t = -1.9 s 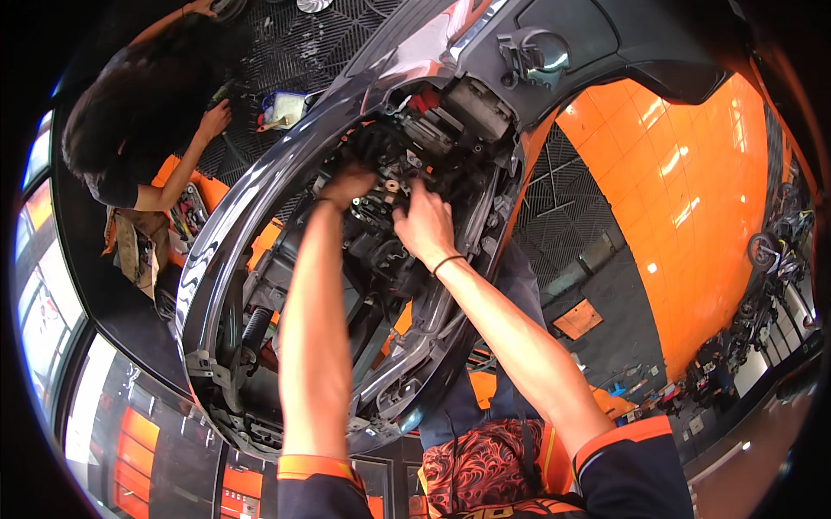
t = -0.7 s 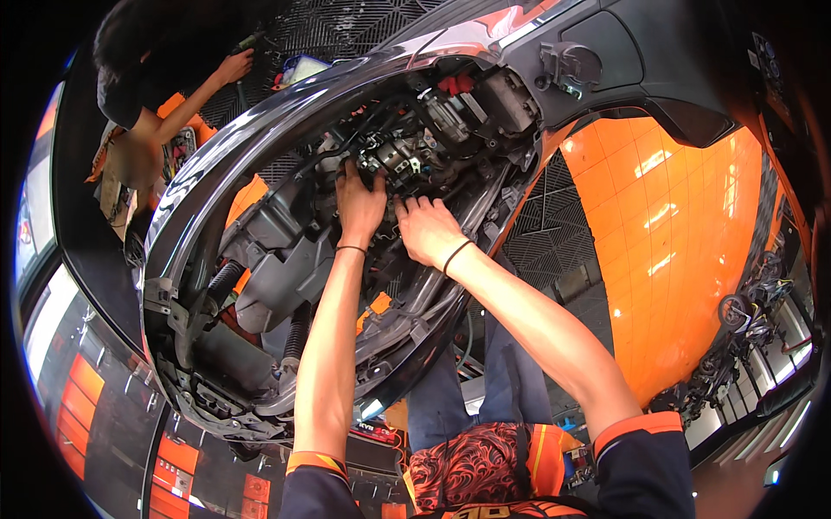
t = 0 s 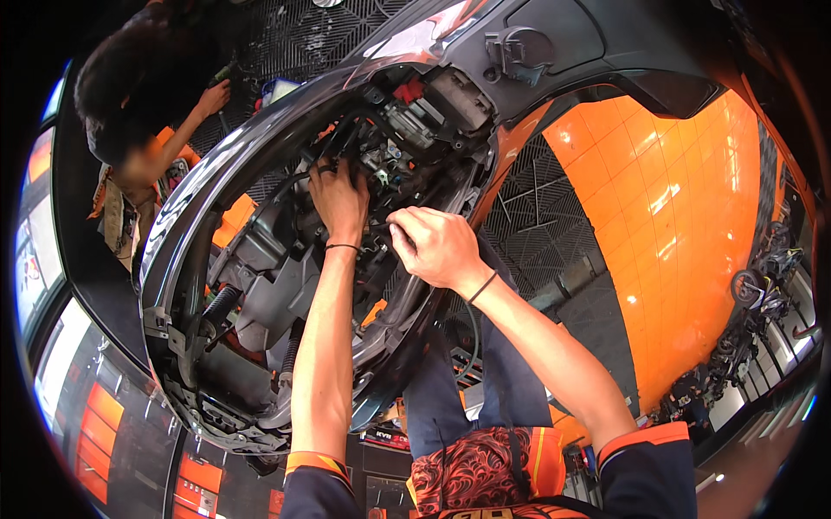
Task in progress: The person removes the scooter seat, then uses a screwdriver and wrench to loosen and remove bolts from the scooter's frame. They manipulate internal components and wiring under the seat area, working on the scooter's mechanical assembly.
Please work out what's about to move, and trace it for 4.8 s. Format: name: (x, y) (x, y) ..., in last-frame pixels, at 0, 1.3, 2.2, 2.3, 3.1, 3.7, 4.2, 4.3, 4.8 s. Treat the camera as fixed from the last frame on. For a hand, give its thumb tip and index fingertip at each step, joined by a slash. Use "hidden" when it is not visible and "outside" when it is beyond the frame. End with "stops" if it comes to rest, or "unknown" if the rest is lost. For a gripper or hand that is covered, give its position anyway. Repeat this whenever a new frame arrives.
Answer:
left hand: (359, 171)/(344, 158) (323, 203)/(304, 202) (356, 228)/(344, 220) (353, 222)/(346, 220) (352, 233)/(344, 217) (360, 226)/(353, 215) (366, 225)/(361, 213) stops
right hand: (395, 230)/(399, 225) (395, 233)/(395, 229) (408, 226)/(407, 221) (407, 227)/(406, 222) (408, 225)/(402, 220) (406, 234)/(406, 219) (369, 217)/(356, 205) (366, 216)/(354, 205) (365, 218)/(348, 203)

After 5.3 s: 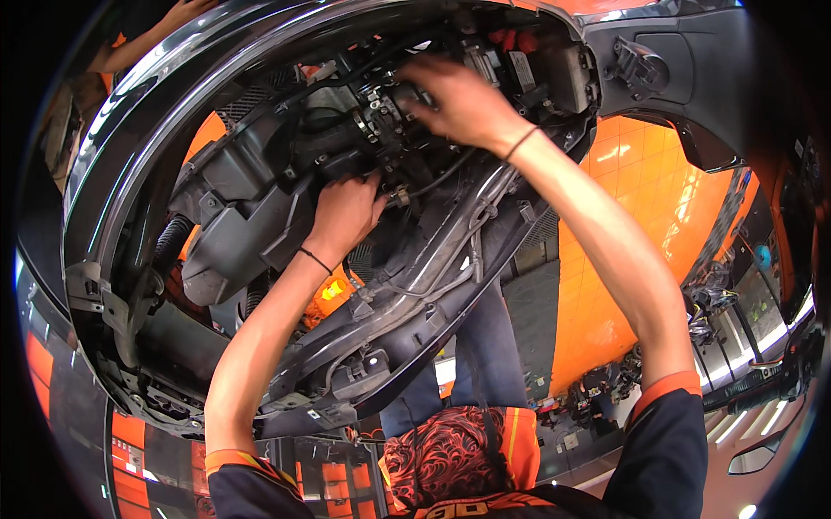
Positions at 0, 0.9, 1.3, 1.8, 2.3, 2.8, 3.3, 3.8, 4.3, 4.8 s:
metal T-handle socket wrench: hidden hidden hidden hidden hidden hidden hidden (578, 188) (578, 188) (538, 176)
left hand: (385, 196)/(373, 180) (406, 128)/(399, 94) (406, 126)/(400, 111) (409, 123)/(404, 115) (406, 131)/(399, 123) (404, 135)/(396, 129) (408, 128)/(397, 122) (401, 124)/(390, 106) (396, 139)/(396, 92) (324, 118)/(317, 84)
right hand: (406, 103)/(400, 74) (448, 136)/(446, 127) (429, 145)/(418, 149) (424, 133)/(425, 131) (415, 136)/(410, 138) (417, 132)/(413, 125) (419, 143)/(422, 145) (559, 255)/(583, 231) (523, 250)/(524, 246) (502, 202)/(507, 196)

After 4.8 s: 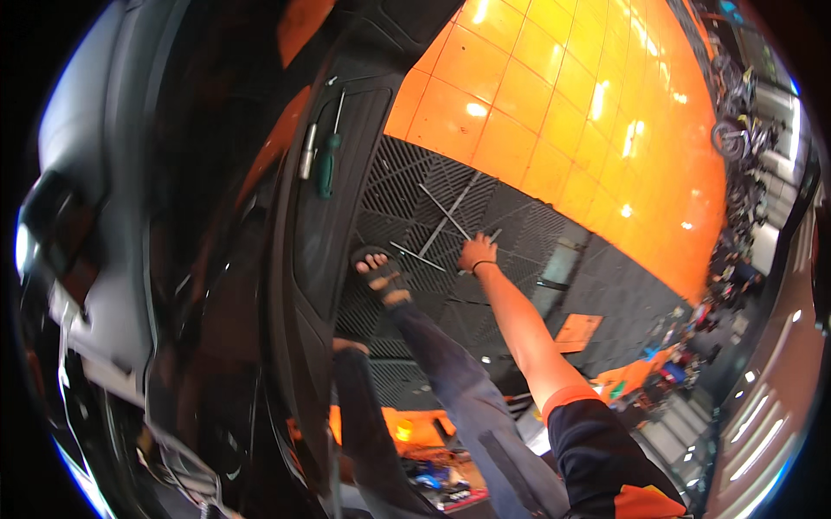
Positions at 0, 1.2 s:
left hand: (194, 412)/(164, 404) (230, 401)/(181, 376)
right hand: (464, 259)/(467, 245) outside

